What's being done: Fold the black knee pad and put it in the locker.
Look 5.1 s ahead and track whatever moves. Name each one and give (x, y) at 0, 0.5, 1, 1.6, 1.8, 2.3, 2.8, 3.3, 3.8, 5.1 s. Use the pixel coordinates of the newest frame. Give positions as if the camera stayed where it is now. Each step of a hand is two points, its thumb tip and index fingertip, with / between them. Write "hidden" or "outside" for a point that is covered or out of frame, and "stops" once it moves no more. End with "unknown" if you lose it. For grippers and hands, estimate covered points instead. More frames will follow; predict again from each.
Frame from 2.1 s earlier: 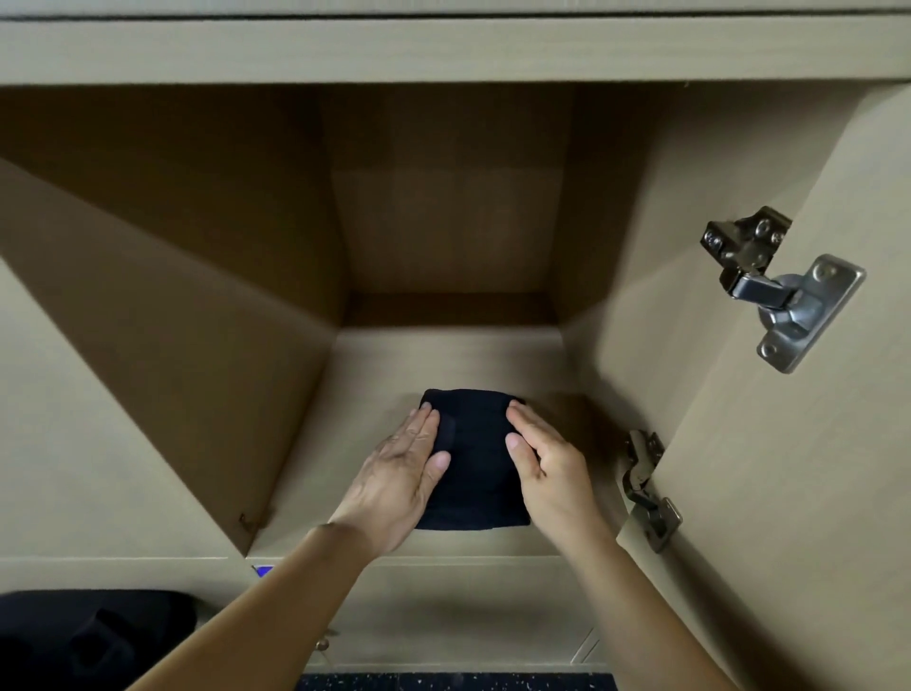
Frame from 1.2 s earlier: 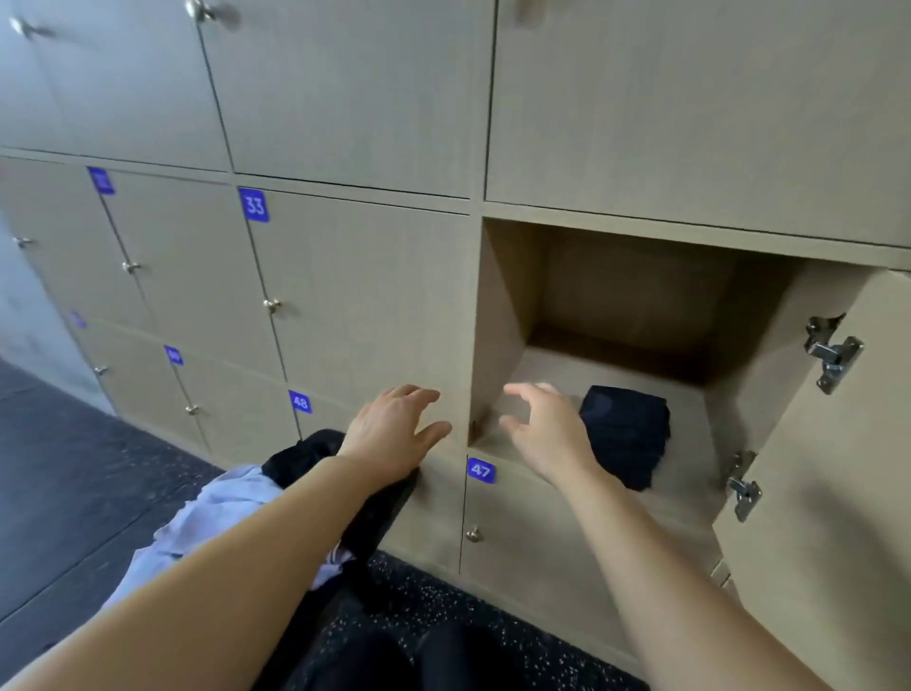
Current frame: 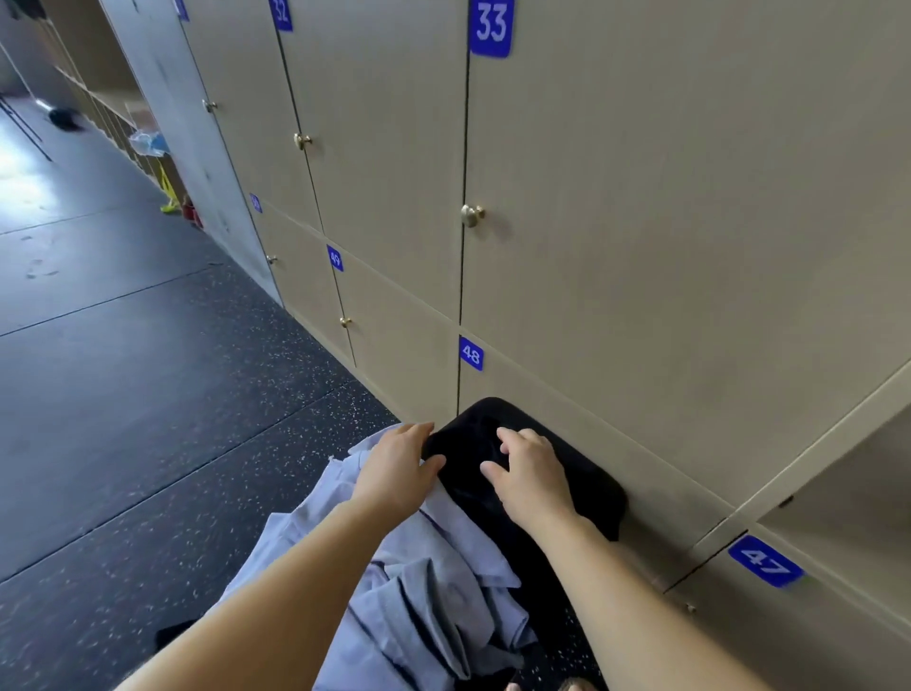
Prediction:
black knee pad: (473, 453) (462, 459) (535, 444) outside hidden hidden hidden hidden hidden outside
left hand: (440, 453)/(432, 422) (440, 456)/(426, 415) (503, 406)/(490, 401) unknown
right hand: (485, 456)/(501, 423) (483, 440)/(488, 433) (564, 396)/(568, 395) outside unknown

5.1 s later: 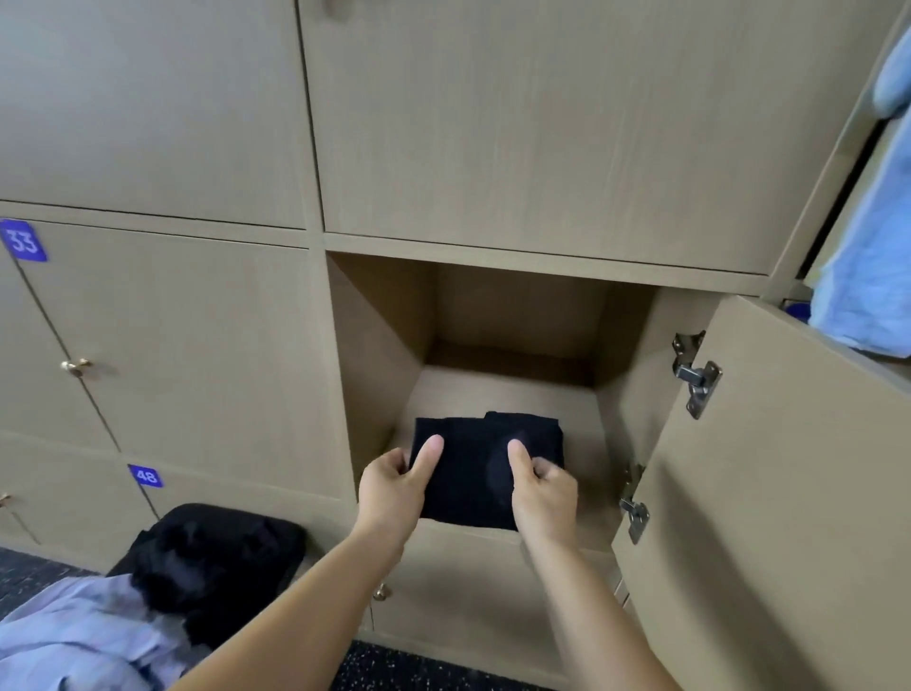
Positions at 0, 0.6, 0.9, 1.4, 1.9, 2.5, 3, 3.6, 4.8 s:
black knee pad: (468, 473) (526, 414) (520, 439) stops
black knee pad: (206, 567) (206, 567) (206, 567) (206, 567) (206, 567) (206, 567) (206, 567) (206, 567) (169, 552)
left hand: (436, 434)/(424, 483) (497, 394)/(497, 410) (494, 418)/(491, 433) (488, 420)/(473, 412) (508, 440)/(501, 411) (483, 421)/(475, 389) (256, 501)/(249, 464) (60, 616)/(59, 587) (127, 558)/(118, 559)
right hand: (515, 443)/(519, 491) (561, 407)/(560, 418) (556, 428)/(556, 440) (560, 420)/(562, 420) (549, 452)/(549, 425) (534, 422)/(545, 396) (355, 478)/(366, 440) (186, 580)/(187, 561) (167, 521)/(172, 515)

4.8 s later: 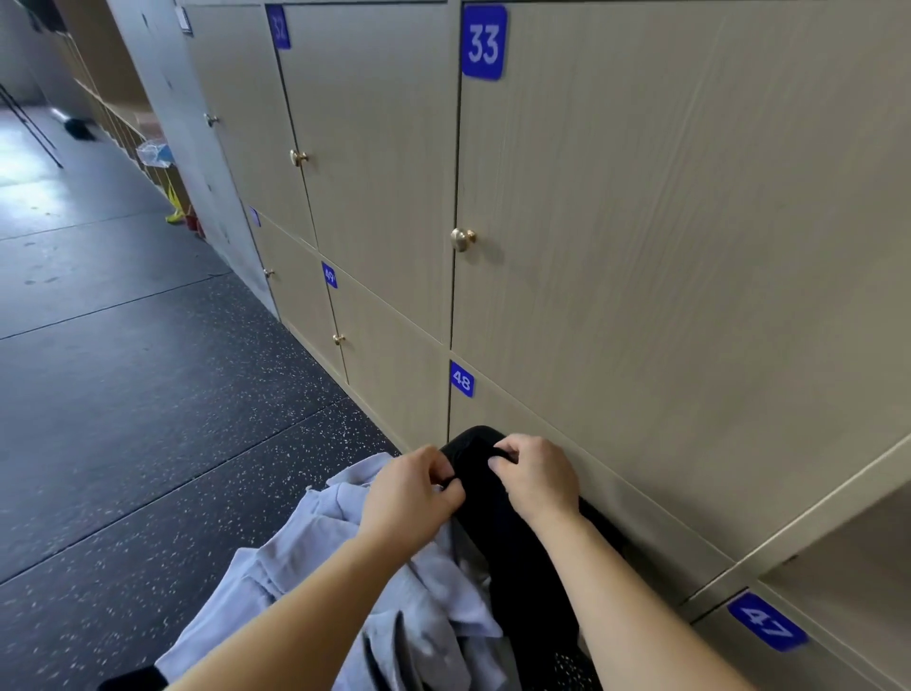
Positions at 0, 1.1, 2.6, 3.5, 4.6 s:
black knee pad: (487, 492) outside outside outside outside

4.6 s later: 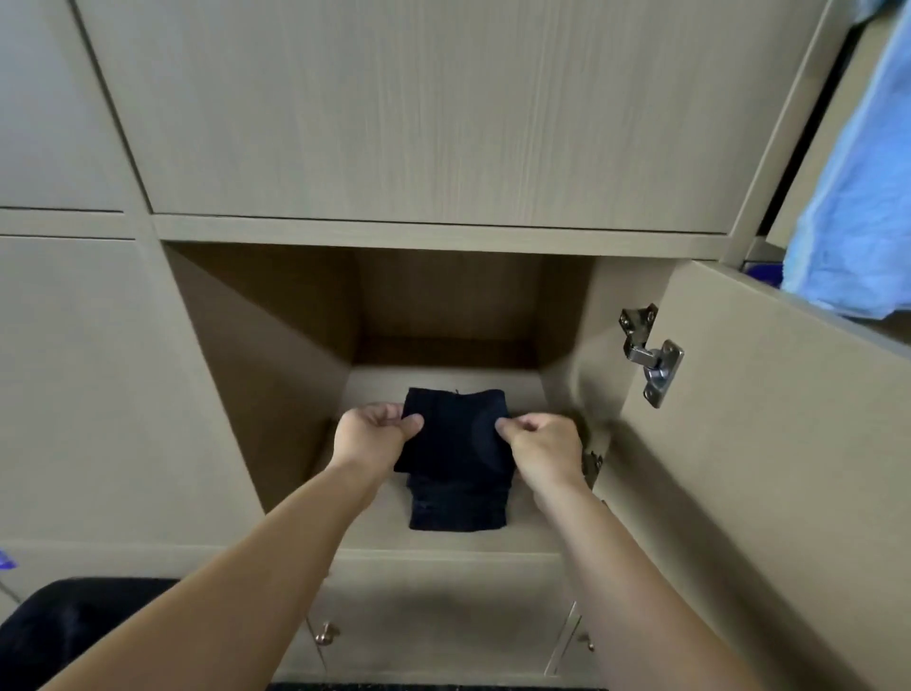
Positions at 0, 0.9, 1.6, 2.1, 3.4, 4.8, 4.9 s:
black knee pad: outside outside outside outside (109, 650) outside outside
left hand: (420, 421)/(419, 421) (439, 424)/(435, 398) (439, 436)/(432, 406) (294, 471)/(280, 427) (73, 630)/(74, 598) outside outside
right hand: (494, 417)/(492, 431) (507, 429)/(499, 399) (505, 438)/(493, 405) (395, 441)/(396, 394) (163, 603)/(184, 593) outside outside

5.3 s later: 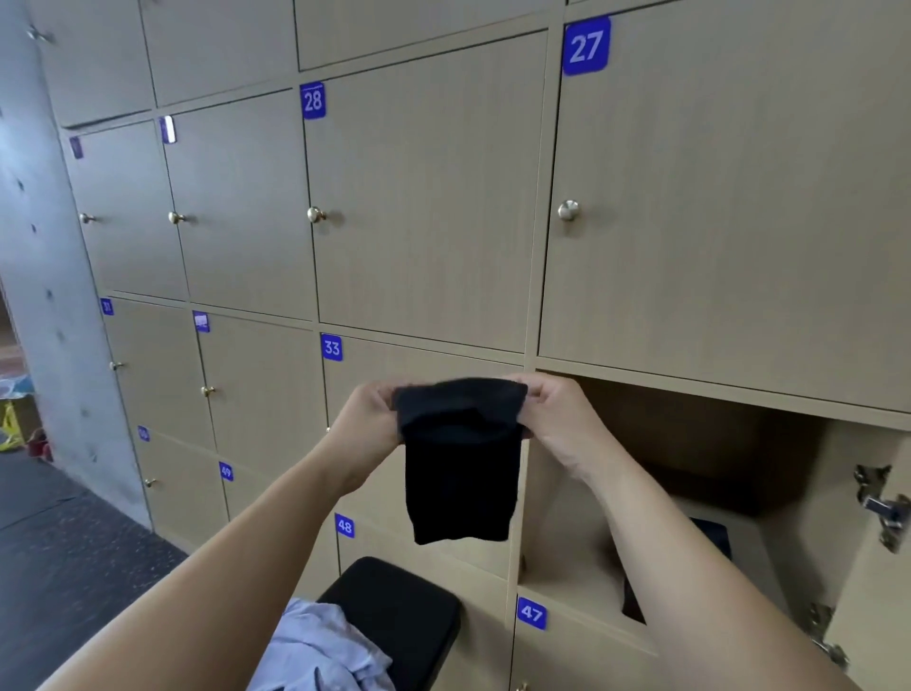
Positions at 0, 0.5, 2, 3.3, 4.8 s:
black knee pad: (460, 456) (484, 444) (515, 475) (645, 582) (686, 539)
left hand: (434, 415)/(446, 406) (437, 407)/(447, 405) (504, 404)/(497, 427) (602, 542)/(596, 574) (678, 527)/(663, 499)
right hand: (491, 398)/(478, 395) (525, 387)/(498, 383) (532, 460)/(528, 456) (691, 573)/(718, 614) (705, 535)/(707, 511)

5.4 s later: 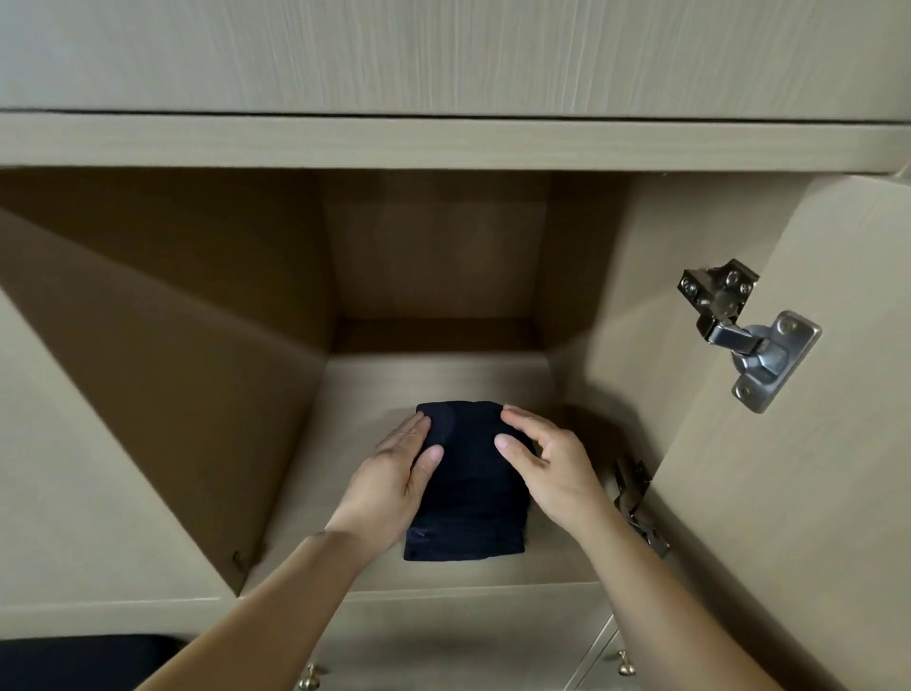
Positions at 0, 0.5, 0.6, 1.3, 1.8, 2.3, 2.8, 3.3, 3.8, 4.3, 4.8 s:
black knee pad: (468, 456) (457, 477) (457, 477) (460, 453) (485, 403) (523, 376) (523, 374) (521, 402) (521, 402) (521, 402) hidden
stack of folded black knee pads: (465, 534) (465, 534) (465, 534) (455, 531) (485, 466) (517, 432) (514, 430) (510, 438) (510, 438) (510, 438) hidden
left hand: (438, 447)/(426, 412) (419, 510)/(367, 427) (417, 548)/(359, 456) (460, 551)/(403, 470) (488, 485)/(444, 423) (520, 454)/(485, 393) (509, 457)/(490, 388) (371, 427)/(350, 372) outside unknown
right hand: (498, 436)/(498, 408) (488, 485)/(494, 409) (476, 526)/(487, 431) (495, 541)/(476, 451) (512, 425)/(490, 368) (545, 390)/(534, 339) (544, 394)/(537, 334) (471, 388)/(479, 336) outside unknown

